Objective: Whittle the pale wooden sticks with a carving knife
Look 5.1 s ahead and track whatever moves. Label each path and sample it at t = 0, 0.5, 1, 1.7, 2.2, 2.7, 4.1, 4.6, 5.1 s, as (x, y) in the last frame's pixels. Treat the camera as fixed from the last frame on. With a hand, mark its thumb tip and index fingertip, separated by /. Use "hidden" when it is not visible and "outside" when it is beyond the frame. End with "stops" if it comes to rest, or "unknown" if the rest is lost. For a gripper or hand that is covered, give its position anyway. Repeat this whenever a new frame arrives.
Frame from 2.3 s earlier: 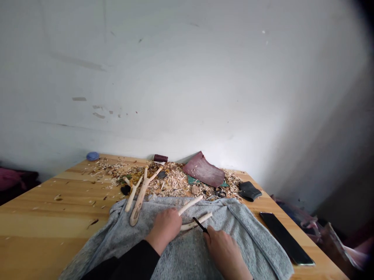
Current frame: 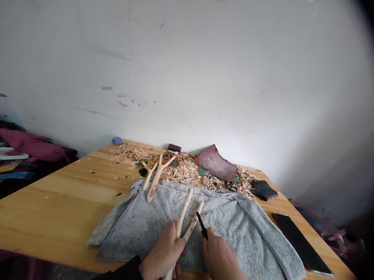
black carving knife: (204, 231) (202, 231) (201, 229) (197, 224) (193, 219) (205, 222) (200, 226) (197, 225) (197, 223)
left hand: (184, 240)/(183, 237) (182, 237)/(183, 237) (188, 222)/(184, 226) (185, 219)/(187, 220) (185, 220)/(187, 219) (186, 215)/(182, 218) (186, 211)/(182, 216) (187, 210)/(182, 216) (185, 213)/(183, 215)
right hand: (207, 238)/(204, 238) (207, 240)/(202, 240) (211, 242)/(202, 241) (205, 234)/(198, 235) (201, 229)/(194, 232) (206, 231)/(201, 235) (203, 235)/(199, 235) (201, 232)/(197, 232) (204, 236)/(198, 235)

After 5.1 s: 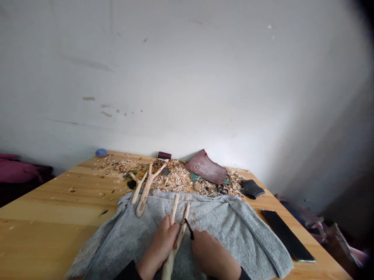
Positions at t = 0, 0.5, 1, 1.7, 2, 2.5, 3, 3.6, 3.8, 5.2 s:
black carving knife: (191, 233) (187, 227) (186, 220) (191, 232) (191, 232) (189, 230) (186, 224) (191, 232) (190, 232) (194, 229)
right hand: (198, 246)/(192, 246) (194, 236)/(188, 239) (194, 231)/(187, 233) (195, 239)/(192, 241) (195, 239)/(191, 242) (195, 239)/(190, 243) (193, 236)/(186, 240) (195, 240)/(191, 242) (194, 241)/(190, 241) (197, 237)/(192, 242)

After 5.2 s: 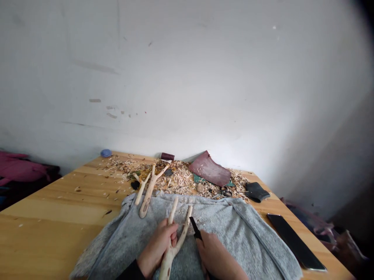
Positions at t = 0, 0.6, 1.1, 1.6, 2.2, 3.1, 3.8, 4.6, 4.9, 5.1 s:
black carving knife: (197, 233) (194, 236) (193, 232) (188, 229) (195, 236) (192, 234) (197, 233) (193, 237) stops

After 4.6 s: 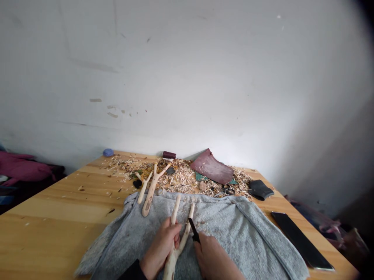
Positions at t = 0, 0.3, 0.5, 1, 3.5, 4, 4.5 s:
large pale forked wooden stick: (176, 252) (177, 252) (178, 252) (179, 252) (175, 244) (184, 238) (186, 236)
black carving knife: (195, 235) (195, 235) (196, 235) (193, 230) (224, 224) (209, 227) (199, 218)
left hand: (182, 226)/(178, 229) (182, 227)/(180, 229) (184, 226)/(181, 229) (187, 224)/(182, 227) (180, 219)/(174, 225) (189, 213)/(183, 218) (187, 214)/(185, 216)
right hand: (198, 242)/(194, 246) (198, 242)/(194, 245) (199, 243)/(194, 245) (200, 242)/(193, 242) (221, 224)/(214, 229) (210, 232)/(207, 239) (201, 223)/(198, 230)

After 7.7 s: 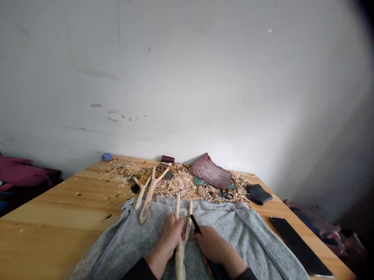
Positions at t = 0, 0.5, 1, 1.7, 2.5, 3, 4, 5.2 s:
black carving knife: (197, 229) (195, 225) (190, 221) (201, 227) (198, 227) (198, 227) (193, 223) (196, 225)
right hand: (199, 233)/(197, 238) (200, 234)/(196, 235) (192, 231)/(190, 234) (202, 231)/(200, 237) (201, 233)/(198, 236) (200, 233)/(198, 235) (200, 234)/(193, 237) (203, 233)/(198, 234)

